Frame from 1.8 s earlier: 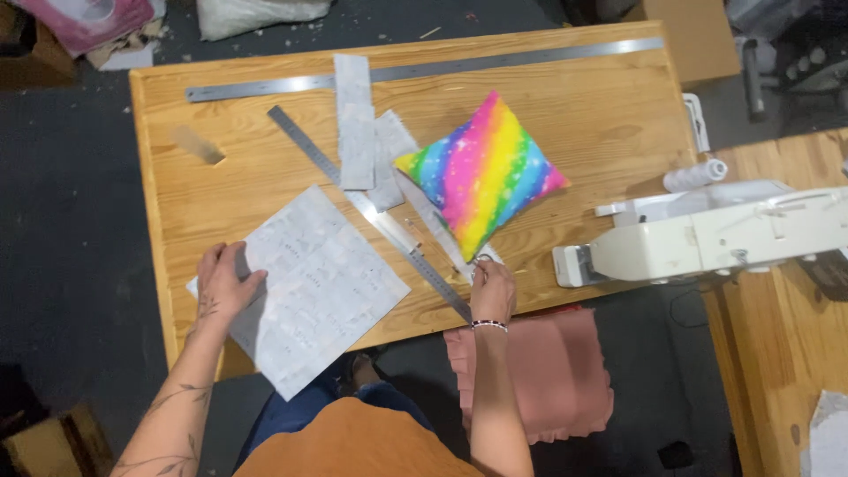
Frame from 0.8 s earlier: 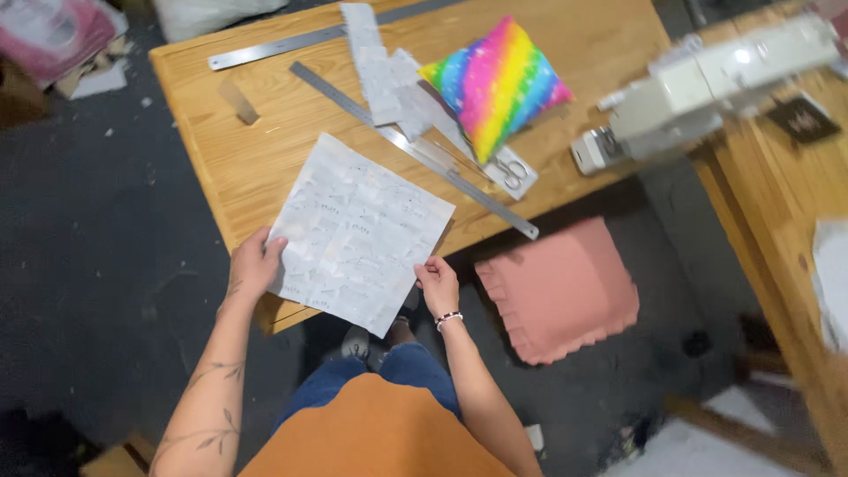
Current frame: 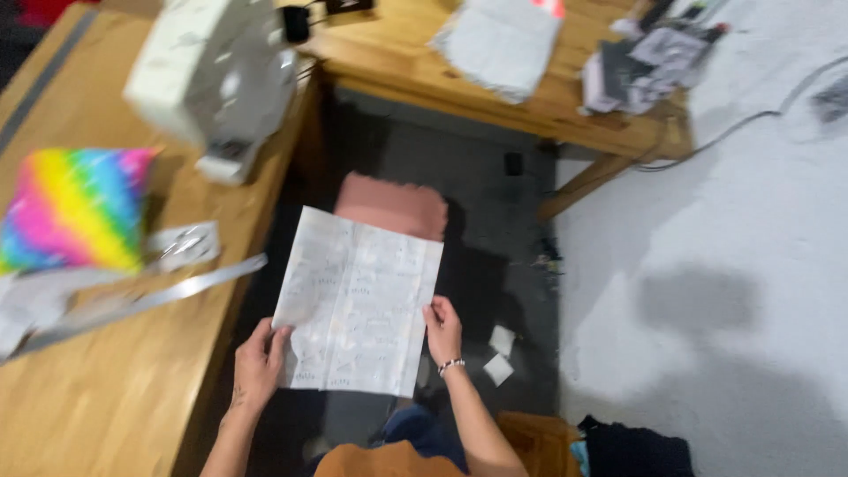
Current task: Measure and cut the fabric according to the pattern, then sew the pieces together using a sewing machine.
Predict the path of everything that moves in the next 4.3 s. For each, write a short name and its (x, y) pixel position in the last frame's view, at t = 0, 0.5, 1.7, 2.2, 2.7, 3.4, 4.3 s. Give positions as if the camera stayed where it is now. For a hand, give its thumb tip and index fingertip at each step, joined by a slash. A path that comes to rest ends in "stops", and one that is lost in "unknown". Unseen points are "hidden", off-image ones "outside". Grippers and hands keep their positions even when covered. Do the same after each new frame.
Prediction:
square light gray patterned fabric piece: (356, 302) (444, 236) (529, 143) (536, 138) (539, 124) (536, 106) (501, 65)
left hand: (285, 334)/(286, 337) (395, 222)/(394, 223) (466, 97)/(465, 93) (450, 107)/(459, 93) (447, 112)/(455, 97) (445, 113)/(457, 97) (459, 104)/(462, 95)
right hand: (425, 309)/(426, 304) (486, 260)/(488, 249) (556, 176)/(559, 178) (557, 178)/(564, 179) (558, 164)/(566, 167) (557, 139)/(566, 143) (650, 119)/(648, 128)

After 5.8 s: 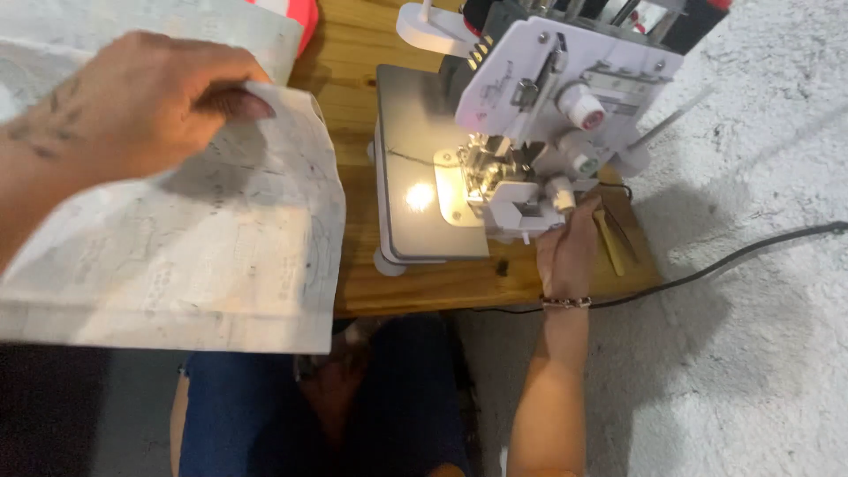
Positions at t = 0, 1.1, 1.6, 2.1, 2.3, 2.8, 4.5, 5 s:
square light gray patterned fabric piece: (186, 232) (309, 334) (311, 288) (321, 295) (333, 302) (333, 279) (372, 301) (358, 298)
left hand: (259, 107)/(246, 102) (435, 182)/(439, 179) (480, 250)/(473, 242) (459, 237)/(447, 238) (466, 244)/(462, 243) (463, 237)/(469, 228) (462, 234)/(482, 212) (468, 293)/(486, 236)
right hand: (593, 192)/(566, 173) (565, 204)/(585, 177) (498, 247)/(477, 239) (504, 246)/(488, 231) (497, 253)/(488, 235) (499, 255)/(483, 239) unknown

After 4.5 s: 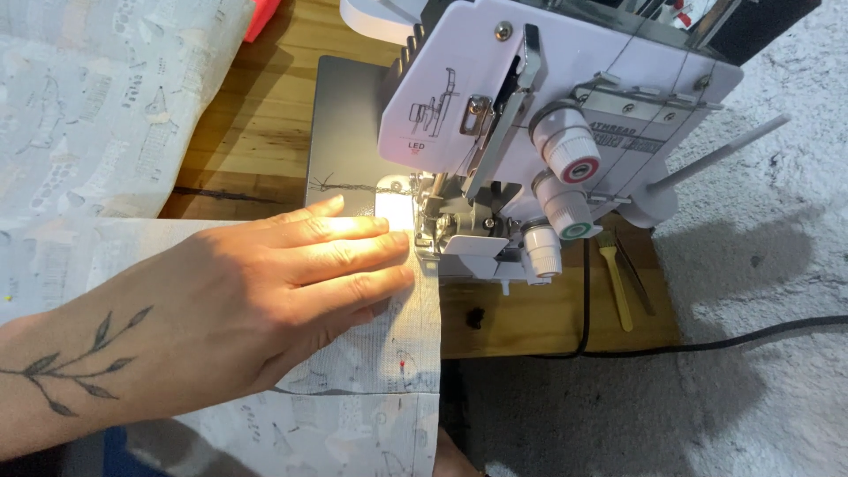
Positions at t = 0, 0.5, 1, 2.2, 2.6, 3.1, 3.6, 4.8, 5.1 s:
square light gray patterned fabric piece: (238, 391) (231, 377) (234, 382) (232, 360) (233, 345) (232, 331) (234, 314) (236, 275) (236, 269)
left hand: (368, 315)/(408, 280) (378, 389)/(414, 311) (375, 339)/(414, 290) (371, 360)/(405, 312) (384, 376)/(410, 326) (384, 347)/(406, 299) (373, 314)/(392, 279) outside/(407, 361) outside/(409, 340)

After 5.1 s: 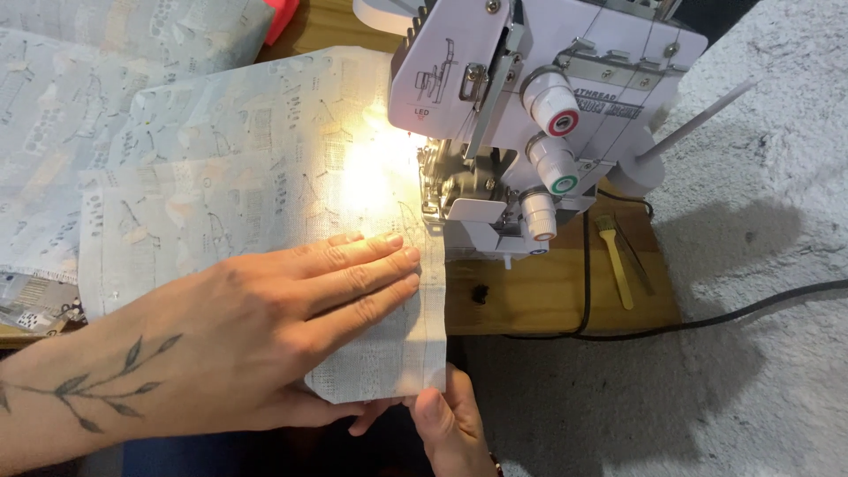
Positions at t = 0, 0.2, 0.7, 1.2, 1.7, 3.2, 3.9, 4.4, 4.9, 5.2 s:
square light gray patterned fabric piece: (265, 223) (266, 213) (267, 189) (272, 165) (271, 147) (259, 85) (215, 77) (256, 107) (244, 115) (209, 143)
left hand: (369, 423)/(418, 283) (368, 407)/(416, 275) (360, 358)/(417, 295) (363, 314)/(412, 288) (366, 300)/(417, 264) (377, 198)/(398, 199) (376, 189)/(406, 163) (246, 30)/outside outside outside
right hand: (430, 396)/(370, 377) (428, 399)/(362, 360) (422, 391)/(351, 356) (413, 384)/(354, 341) (407, 385)/(354, 342) (394, 388)/(345, 344) (351, 399)/(323, 355) (309, 356)/(294, 327) (313, 344)/(304, 329) (265, 339)/(270, 296)

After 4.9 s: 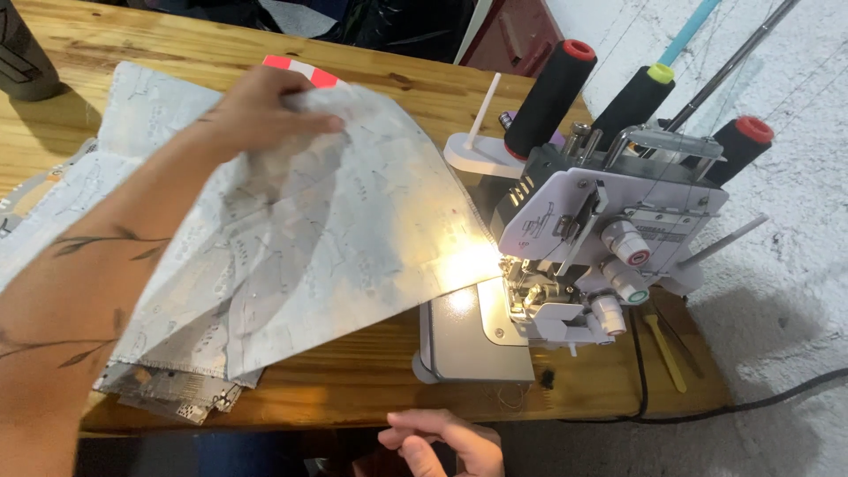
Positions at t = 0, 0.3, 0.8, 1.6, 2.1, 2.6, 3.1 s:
square light gray patterned fabric piece: (338, 225) (315, 251) (318, 264) (261, 253) (216, 243) (185, 220) (318, 425)
left hand: (345, 125)/(290, 114) (287, 124)/(284, 122) (278, 144)/(268, 144) (204, 128)/(189, 138) (125, 134)/(103, 140) (10, 143)/outside (345, 415)/(375, 345)
right hand: (408, 431)/(392, 417) (379, 428)/(371, 386) (343, 417)/(342, 399) (304, 370)/(302, 392) (281, 365)/(282, 387) (254, 393)/(258, 368) (424, 418)/(388, 402)

